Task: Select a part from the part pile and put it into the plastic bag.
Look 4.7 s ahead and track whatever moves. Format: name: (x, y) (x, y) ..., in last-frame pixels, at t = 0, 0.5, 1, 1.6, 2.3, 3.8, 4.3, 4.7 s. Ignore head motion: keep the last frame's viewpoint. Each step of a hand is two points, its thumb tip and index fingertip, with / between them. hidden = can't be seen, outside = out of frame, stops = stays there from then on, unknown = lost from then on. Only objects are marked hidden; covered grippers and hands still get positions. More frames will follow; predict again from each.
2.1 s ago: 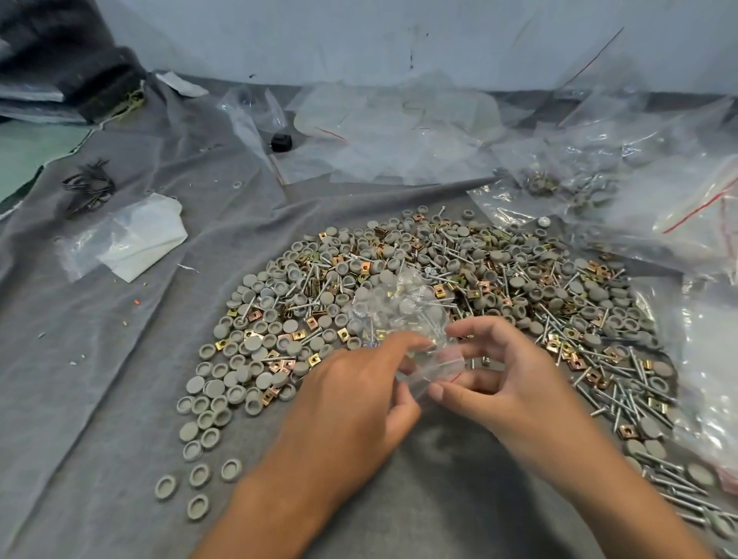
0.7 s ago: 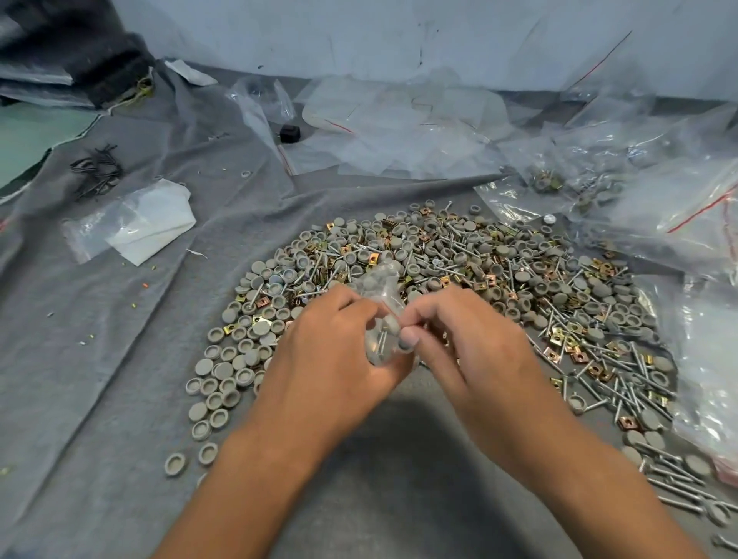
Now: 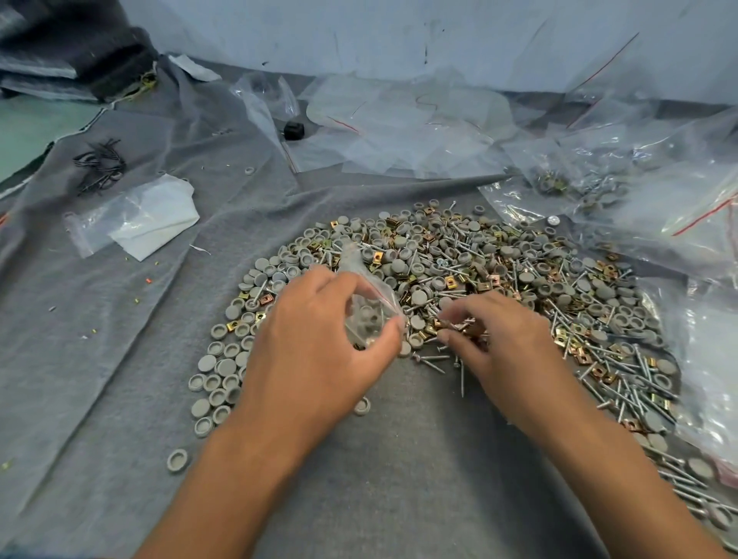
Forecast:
small clear zip bag: (369, 305) (353, 321) (372, 330) (327, 293) (356, 315) (368, 318) (373, 324) (374, 328)
grey plastic cap: hidden (419, 353) (402, 331) hidden hidden hidden hidden hidden
left hand: (407, 315)/(380, 305) (391, 329)/(377, 320) (414, 355)/(399, 323) (353, 297)/(357, 289) (388, 323)/(379, 311) (400, 328)/(392, 308) (405, 336)/(395, 316) (408, 341)/(398, 319)
right hand: (439, 331)/(437, 311) (412, 359)/(409, 336) (406, 346)/(400, 321) (399, 360)/(397, 341) (424, 324)/(422, 317) (425, 361)/(416, 351) (434, 358)/(431, 350) (421, 370)/(418, 353)

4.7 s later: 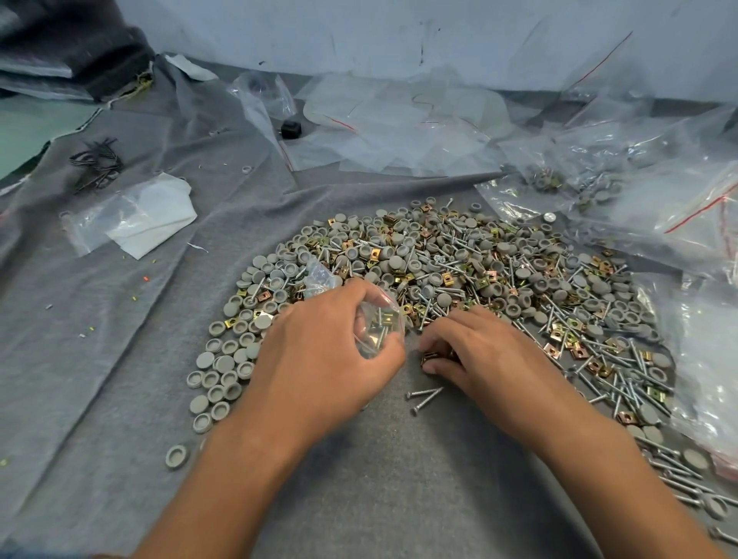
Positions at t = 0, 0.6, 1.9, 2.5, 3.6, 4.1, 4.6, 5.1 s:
square brass clip nut: (429, 358) (410, 326) hidden hidden hidden hidden hidden hidden
left hand: (405, 335)/(395, 314) (416, 347)/(403, 318) (413, 343)/(402, 319) (418, 345)/(404, 319) (416, 347)/(405, 323) (413, 346)/(403, 320) stops
right hand: (418, 365)/(415, 348) (412, 327)/(411, 313) (453, 320)/(438, 312) (437, 316)/(434, 325) (424, 341)/(423, 314) (442, 326)/(436, 316) (432, 316)/(416, 323) (416, 305)/(403, 287)

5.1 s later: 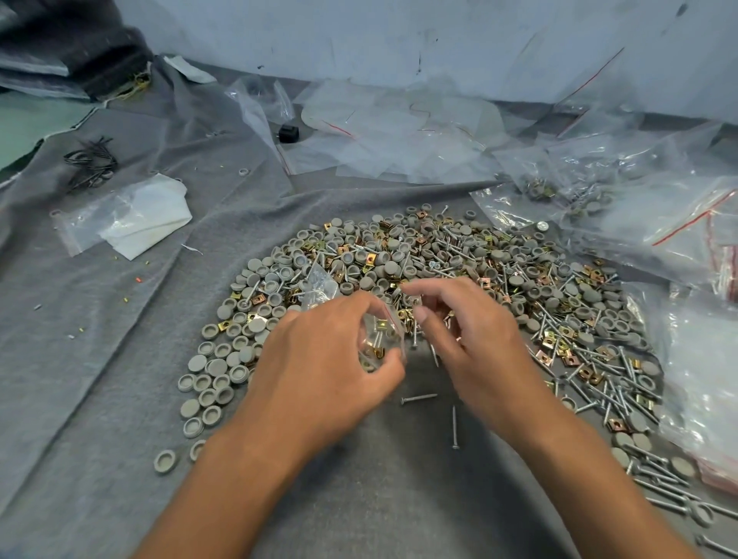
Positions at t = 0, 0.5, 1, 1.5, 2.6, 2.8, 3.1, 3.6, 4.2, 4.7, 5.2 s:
small clear zip bag: (374, 334) (372, 334) (377, 340) (373, 331) (382, 329) (400, 345) (402, 351) (399, 340) (402, 345) (401, 348) (398, 342)
square brass clip nut: hidden (424, 327) (395, 324) hidden hidden hidden hidden hidden hidden hidden hidden
long silver screw: (419, 398) (419, 398) (419, 398) (419, 398) (443, 337) (458, 321) (422, 342) hidden hidden hidden hidden
long silver screw: (454, 428) (454, 428) (454, 428) (454, 428) (454, 428) (454, 428) (454, 428) (454, 428) (474, 329) (414, 346) hidden
long silver screw: hidden hidden hidden (467, 389) (467, 389) (467, 389) (467, 389) (467, 389) (467, 389) (467, 389) (471, 374)
left hand: (407, 348)/(395, 319) (405, 346)/(393, 322) (415, 350)/(401, 315) (406, 341)/(396, 317) (418, 340)/(407, 314) (440, 354)/(422, 328) (439, 356)/(423, 337) (432, 345)/(422, 319) (435, 356)/(426, 327) (438, 355)/(427, 326) (432, 351)/(424, 321)
right hand: (412, 311)/(399, 292) (403, 334)/(411, 323) (394, 333)/(409, 313) (429, 329)/(422, 317) (450, 348)/(425, 350) (444, 333)/(432, 326) (416, 350)/(409, 323) (470, 374)/(488, 365) (466, 333)/(472, 347) (436, 327)/(437, 312) (464, 382)/(477, 371)

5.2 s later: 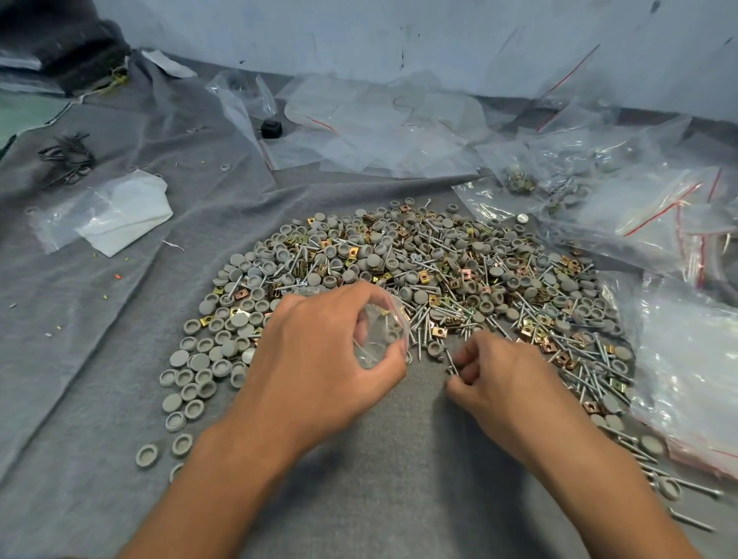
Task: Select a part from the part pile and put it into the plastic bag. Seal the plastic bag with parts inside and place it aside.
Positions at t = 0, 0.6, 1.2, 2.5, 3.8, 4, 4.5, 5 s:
small clear zip bag: (376, 331) (382, 335) (381, 342) (423, 329) (417, 325) (418, 325) (434, 326) (416, 349)
long silver screw: (451, 363) (457, 289) (386, 327) hidden hidden hidden hidden hidden
left hand: (408, 339)/(402, 310) (414, 344)/(404, 315) (416, 346)/(408, 321) (399, 298)/(394, 272) (369, 300)/(347, 249) (369, 301)/(338, 265) (423, 307)/(380, 248) (423, 320)/(398, 258)
right hand: (444, 370)/(457, 360) (449, 300)/(447, 324) (391, 332)/(392, 315) (487, 292)/(472, 296) (475, 299)/(472, 284) (478, 294)/(483, 279) (477, 304)/(483, 280) (443, 324)/(460, 282)

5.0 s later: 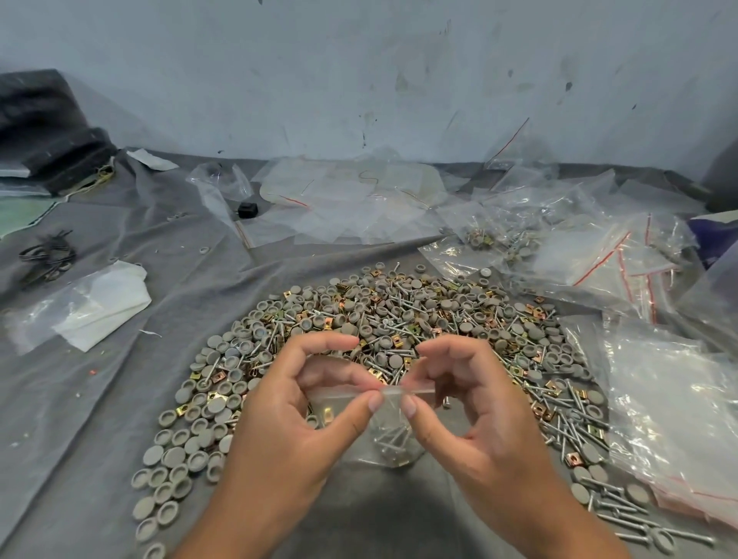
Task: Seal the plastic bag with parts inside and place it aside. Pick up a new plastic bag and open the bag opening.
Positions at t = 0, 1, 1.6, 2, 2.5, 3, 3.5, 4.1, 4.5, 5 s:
small clear zip bag: (381, 429) (380, 437) (389, 435) (389, 438) (392, 433) (393, 438) (390, 439) (440, 230) (531, 238) (531, 238)
small clear zip bag: hidden hidden hidden hidden hidden hidden hidden hidden (672, 411) (679, 430)
left hand: (384, 399)/(357, 341) (391, 407)/(359, 364) (390, 405)/(352, 358) (390, 403)/(350, 379) (380, 400)/(338, 368) (389, 411)/(353, 375) (384, 420)/(333, 388) (323, 367)/(306, 320) (331, 353)/(321, 324) (398, 376)/(386, 350)
right hand: (405, 399)/(415, 358) (400, 408)/(411, 369) (405, 404)/(415, 366) (397, 409)/(414, 360) (407, 400)/(428, 353) (393, 407)/(421, 362) (416, 406)/(453, 380) (498, 162)/(511, 149) (610, 254)/(619, 253) (686, 422)/(682, 424)

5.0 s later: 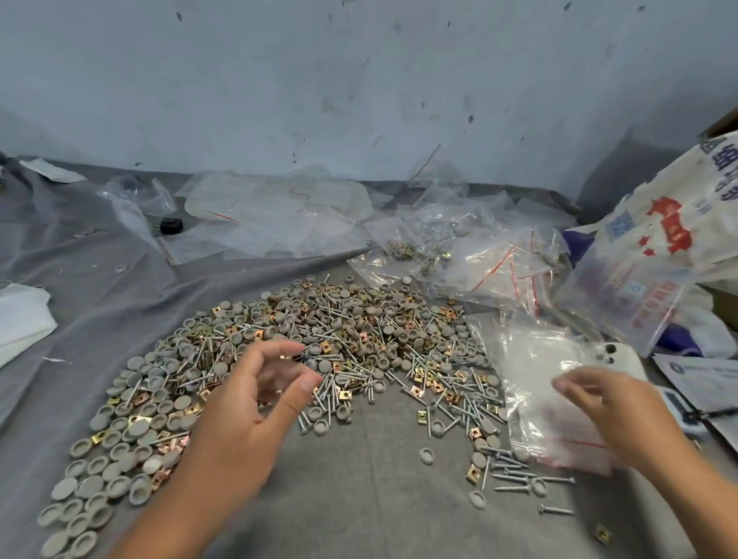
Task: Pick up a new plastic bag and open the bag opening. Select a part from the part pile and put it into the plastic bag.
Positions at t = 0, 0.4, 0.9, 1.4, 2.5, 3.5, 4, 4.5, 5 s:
small clear zip bag: (551, 398) (394, 390) (316, 370) (287, 360) (313, 361) (277, 364) (270, 370) (303, 406) (303, 403)
few long silver screws: hidden hidden hidden hidden hidden (298, 427) (303, 453) (307, 399) hidden
left hand: (317, 373)/(307, 351) (365, 383)/(363, 347) (290, 344)/(290, 352) (330, 372)/(302, 370) (330, 390)/(320, 372) (260, 361)/(267, 349) (267, 383)/(278, 337) (317, 410)/(324, 365) (325, 411)/(329, 370)
right hand: (552, 390)/(550, 392) (404, 335)/(370, 363) (373, 377)/(358, 366) (310, 389)/(328, 355) (317, 372)/(337, 358) (308, 433)/(319, 427) (310, 451)/(321, 450) (315, 391)/(310, 380) (308, 397)/(312, 382)

